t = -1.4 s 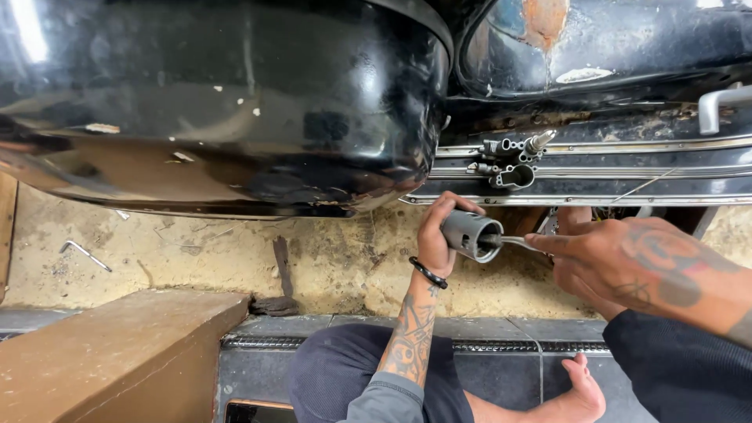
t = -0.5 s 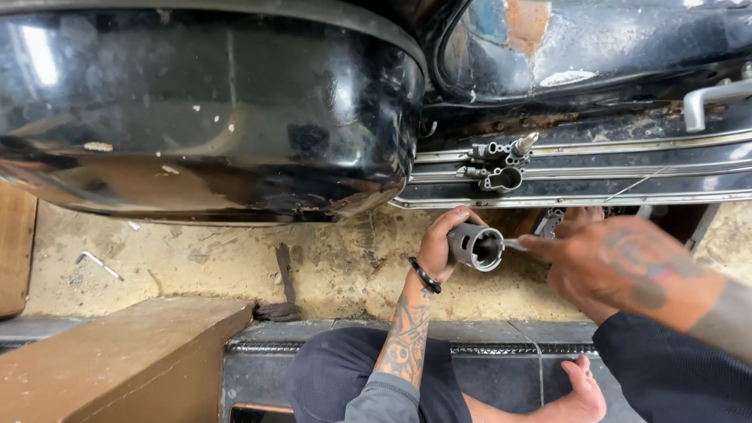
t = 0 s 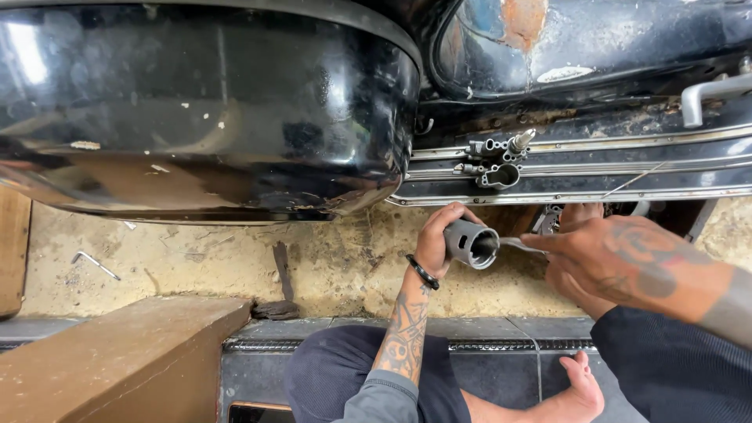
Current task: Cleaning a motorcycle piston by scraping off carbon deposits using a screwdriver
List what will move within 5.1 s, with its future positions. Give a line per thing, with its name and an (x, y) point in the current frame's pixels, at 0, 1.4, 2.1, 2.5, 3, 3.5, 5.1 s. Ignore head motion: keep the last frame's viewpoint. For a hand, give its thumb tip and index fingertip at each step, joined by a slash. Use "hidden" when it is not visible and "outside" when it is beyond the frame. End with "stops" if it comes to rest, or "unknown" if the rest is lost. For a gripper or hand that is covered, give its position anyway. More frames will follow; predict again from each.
gray metal piston: (471, 243) (449, 240) (450, 240) (449, 243) (450, 245) (455, 242) (448, 234)
slim blue-handled cleaning brush: (535, 247) (515, 254) (504, 271) (500, 271) (497, 255) (512, 253) (463, 184)
left hand: (460, 209)/(476, 225) (419, 217)/(443, 217) (421, 217)/(446, 219) (419, 219)/(446, 221) (422, 221)/(447, 222) (436, 216)/(458, 220) (424, 212)/(453, 213)
right hand: (562, 260)/(522, 244) (534, 272)/(502, 250) (516, 291)/(483, 256) (517, 277)/(482, 250) (537, 275)/(497, 241) (543, 274)/(509, 251) (594, 304)/(565, 238)

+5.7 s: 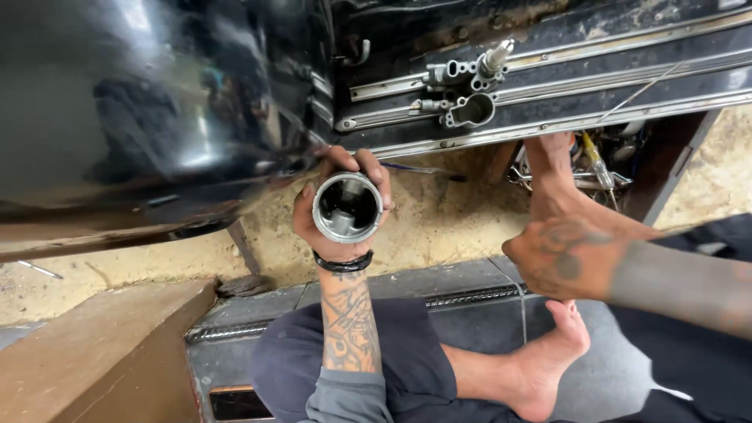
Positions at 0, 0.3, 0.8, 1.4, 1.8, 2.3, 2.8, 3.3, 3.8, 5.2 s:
gray metal piston: (348, 207) (357, 200) (389, 192) (401, 172) (426, 199) (444, 215) (473, 215) (469, 199) (472, 207) (459, 214)
slim blue-handled cleaning brush: (423, 170) (423, 170) (429, 164) (457, 281) outside outside outside (707, 223) outside (589, 273)
left hand: (307, 187)/(354, 169) (318, 181)/(362, 166) (351, 171)/(388, 160) (377, 149)/(399, 142) (409, 171)/(426, 173) (436, 184)/(445, 194) (468, 187)/(478, 198) (460, 165)/(481, 174) (463, 184)/(479, 183) (432, 192)/(466, 184)
right hand: (469, 264)/(461, 215) (476, 248)/(468, 208) (395, 238)/(385, 207) (472, 231)/(465, 209) (592, 316)/(585, 293) (668, 270)/(637, 255) (738, 229)/(658, 208) (669, 229)/(626, 189) (582, 246)/(571, 208) (586, 239)/(576, 203)

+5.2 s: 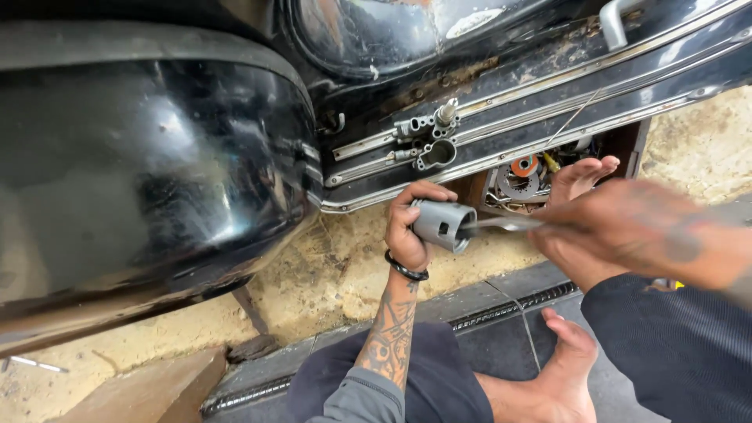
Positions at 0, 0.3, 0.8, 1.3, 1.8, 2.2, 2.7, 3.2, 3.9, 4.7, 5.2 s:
gray metal piston: (444, 224) (456, 217) (456, 215) (440, 209) (436, 204) (415, 209) (415, 207) (406, 222) (409, 221) (405, 219) (404, 215)
slim blue-handled cleaning brush: (523, 223) (535, 207) (537, 193) (506, 192) (515, 152) (474, 181) (476, 194) (459, 220) (456, 238) (494, 227) (486, 211)
left hand: (417, 210)/(445, 198) (435, 193)/(457, 188) (440, 197)/(456, 192) (417, 196)/(438, 189) (412, 190)/(433, 189) (387, 198)/(409, 183) (387, 202)/(405, 186) (376, 210)/(393, 207) (372, 202)/(400, 201) (371, 206)/(398, 201) (369, 202)/(393, 197)
right hand: (556, 227)/(542, 199) (563, 226)/(536, 198) (555, 198)/(526, 182) (526, 205)/(504, 175) (518, 178)/(502, 160) (524, 192)/(495, 175) (522, 206)/(467, 180) (519, 222)/(460, 202) (493, 256)/(459, 228) (562, 241)/(516, 220) (547, 227)/(521, 215)

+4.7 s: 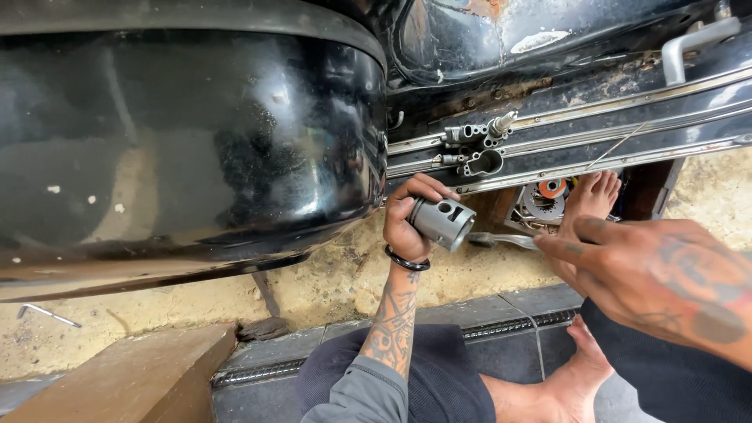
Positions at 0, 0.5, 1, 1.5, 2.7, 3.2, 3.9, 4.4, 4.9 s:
gray metal piston: (443, 222) (442, 217) (440, 219) (453, 212) (457, 200) (465, 213) stops
slim blue-handled cleaning brush: (529, 242) (523, 225) (523, 247) (532, 209) (543, 194) (543, 203) (531, 201) (529, 222) (553, 202)
left hand: (412, 204)/(438, 203) (410, 201)/(434, 200) (409, 200)/(432, 199) (426, 199)/(448, 187) (433, 184)/(454, 181) (448, 189)/(469, 198) (447, 196)/(463, 187) stops
right hand: (597, 263)/(551, 238) (584, 248)/(557, 233) (556, 266)/(512, 231) (590, 232)/(547, 209) (603, 215)/(553, 189) (598, 223)/(539, 193) (588, 226)/(539, 194) (571, 245)/(527, 217) (608, 220)/(550, 195)

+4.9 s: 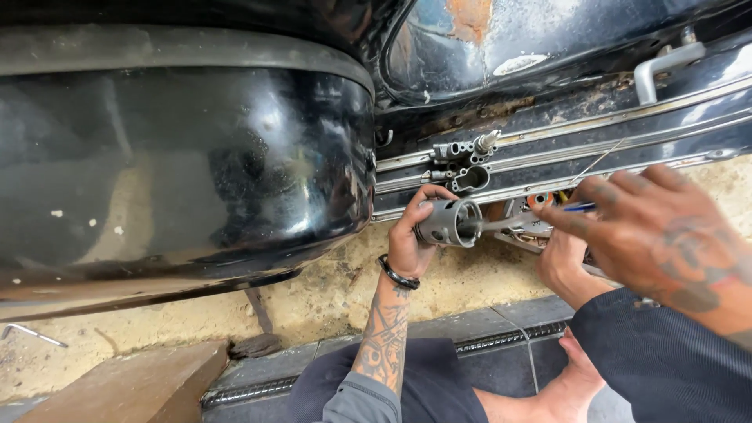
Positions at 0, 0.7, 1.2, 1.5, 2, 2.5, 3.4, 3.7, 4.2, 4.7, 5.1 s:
gray metal piston: (450, 223) (456, 205) (443, 192) (441, 192) (446, 194) (457, 195) (440, 187) (475, 204) (501, 251) (536, 255) (488, 225)
slim blue-handled cleaning brush: (535, 215) (559, 201) (534, 226) (527, 237) (529, 229) (528, 226) (611, 185) (623, 214) (739, 307) (683, 291) (632, 243)
left hand: (431, 207)/(449, 199) (438, 209)/(431, 170) (438, 209)/(416, 174) (439, 214)/(421, 176) (448, 210)/(429, 174) (461, 220)/(441, 177) (435, 204)/(412, 156) (456, 202)/(462, 173) (481, 213)/(516, 211) (522, 214)/(549, 225) (468, 189)/(492, 196)
right hand: (587, 232)/(531, 208) (620, 204)/(585, 181) (584, 251)/(555, 209) (557, 255)/(526, 234) (542, 261)/(525, 221) (567, 260)/(555, 231) (614, 217)/(602, 199) (670, 235)/(637, 209) outside outside/(672, 297) (741, 288)/(657, 242)

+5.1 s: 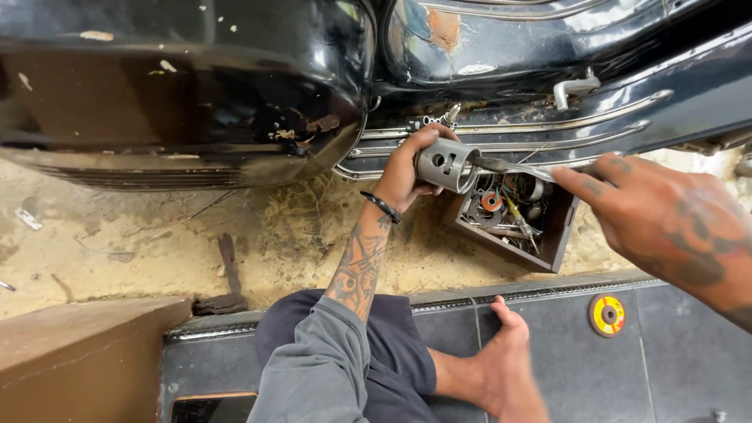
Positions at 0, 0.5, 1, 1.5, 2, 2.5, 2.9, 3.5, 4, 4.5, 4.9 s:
gray metal piston: (448, 166) (467, 193) (440, 210) (432, 203) (408, 187) (409, 192) (396, 189) (385, 190) (394, 197) (401, 203) (401, 197)
slim blue-handled cleaning brush: (544, 174) (526, 224) (481, 212) (487, 183) (477, 160) (460, 173) (441, 178) (456, 175) (439, 203) (454, 200) (472, 171)
left hand: (435, 134)/(453, 143) (449, 171)/(477, 169) (435, 185)/(448, 189) (422, 187)/(433, 186) (394, 176)/(407, 173) (393, 182)/(406, 175) (381, 179)/(395, 171) (362, 166)/(378, 174) (376, 169)/(391, 181) (393, 181)/(400, 178) (393, 179)/(398, 177)
right hand: (607, 199)/(559, 171) (594, 249)/(545, 225) (517, 226)/(483, 211) (506, 188)/(476, 184) (499, 171)/(467, 160) (481, 174)/(450, 166) (458, 183)/(445, 178) (476, 186)/(459, 172) (458, 215)/(448, 202) (474, 208)/(455, 202) (503, 174)/(476, 167)

